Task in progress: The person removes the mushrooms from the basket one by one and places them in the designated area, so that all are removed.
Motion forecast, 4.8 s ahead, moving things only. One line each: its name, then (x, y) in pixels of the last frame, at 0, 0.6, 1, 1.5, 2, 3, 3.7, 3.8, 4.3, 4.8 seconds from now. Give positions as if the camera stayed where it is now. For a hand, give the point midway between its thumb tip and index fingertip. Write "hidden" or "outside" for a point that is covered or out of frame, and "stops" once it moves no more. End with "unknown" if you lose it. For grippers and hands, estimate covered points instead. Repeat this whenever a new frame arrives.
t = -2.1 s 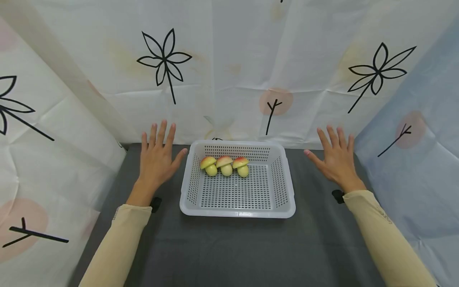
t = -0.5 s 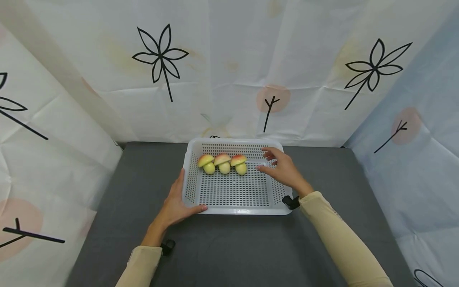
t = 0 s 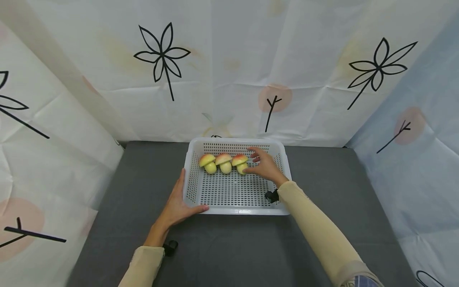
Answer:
yellow and red toy mushroom: (241, 163) (242, 163) (241, 164) (242, 162) (246, 156) (280, 146) (305, 153) (305, 156) (303, 163) (301, 165)
right hand: (244, 160) (241, 164) (241, 165) (241, 163) (246, 158) (281, 148) (306, 155) (307, 157) (304, 165) (303, 168)

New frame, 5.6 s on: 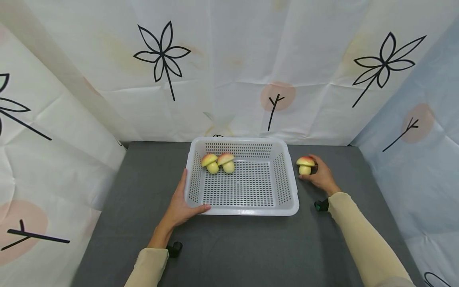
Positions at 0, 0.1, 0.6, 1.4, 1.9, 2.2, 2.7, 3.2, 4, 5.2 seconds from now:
right hand: (306, 166) (306, 166) (305, 166) (308, 154) (292, 145) (274, 148) (250, 154) (237, 160) (226, 166) (229, 166)

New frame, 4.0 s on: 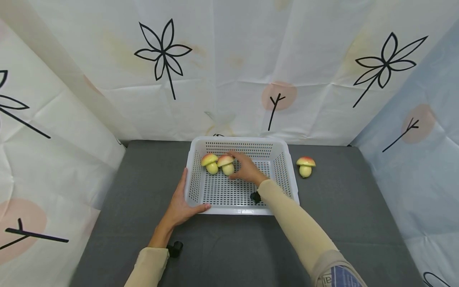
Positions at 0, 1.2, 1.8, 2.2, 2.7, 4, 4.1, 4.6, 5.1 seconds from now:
yellow and red toy mushroom: (227, 164) (231, 164) (242, 157) (258, 154) (282, 151) (328, 157) (327, 159) (326, 166) (325, 168)
right hand: (226, 166) (229, 166) (241, 160) (256, 155) (281, 152) (327, 158) (327, 160) (325, 167) (324, 170)

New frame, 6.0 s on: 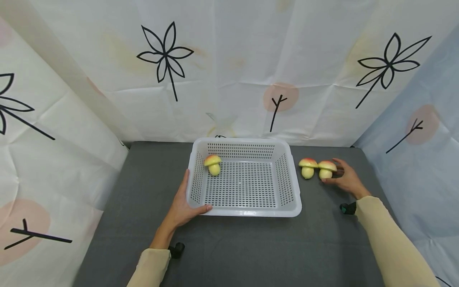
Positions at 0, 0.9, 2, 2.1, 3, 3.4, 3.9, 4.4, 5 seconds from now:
right hand: (328, 169) (322, 153) (260, 152) (254, 153) (223, 161) (216, 163) (211, 165) (210, 169) (210, 169)

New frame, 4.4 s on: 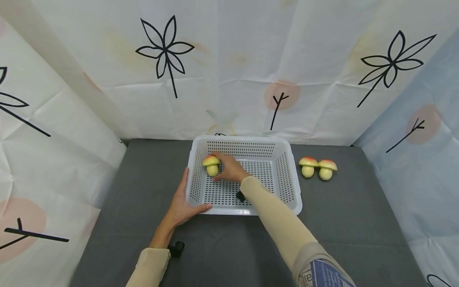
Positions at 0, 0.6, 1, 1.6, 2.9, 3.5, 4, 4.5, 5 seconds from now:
yellow and red toy mushroom: (212, 165) (212, 166) (214, 165) (228, 159) (285, 161) (318, 163) (345, 169) (352, 175) (348, 173)
right hand: (210, 167) (209, 168) (211, 168) (225, 160) (283, 163) (318, 164) (345, 168) (353, 175) (350, 174)

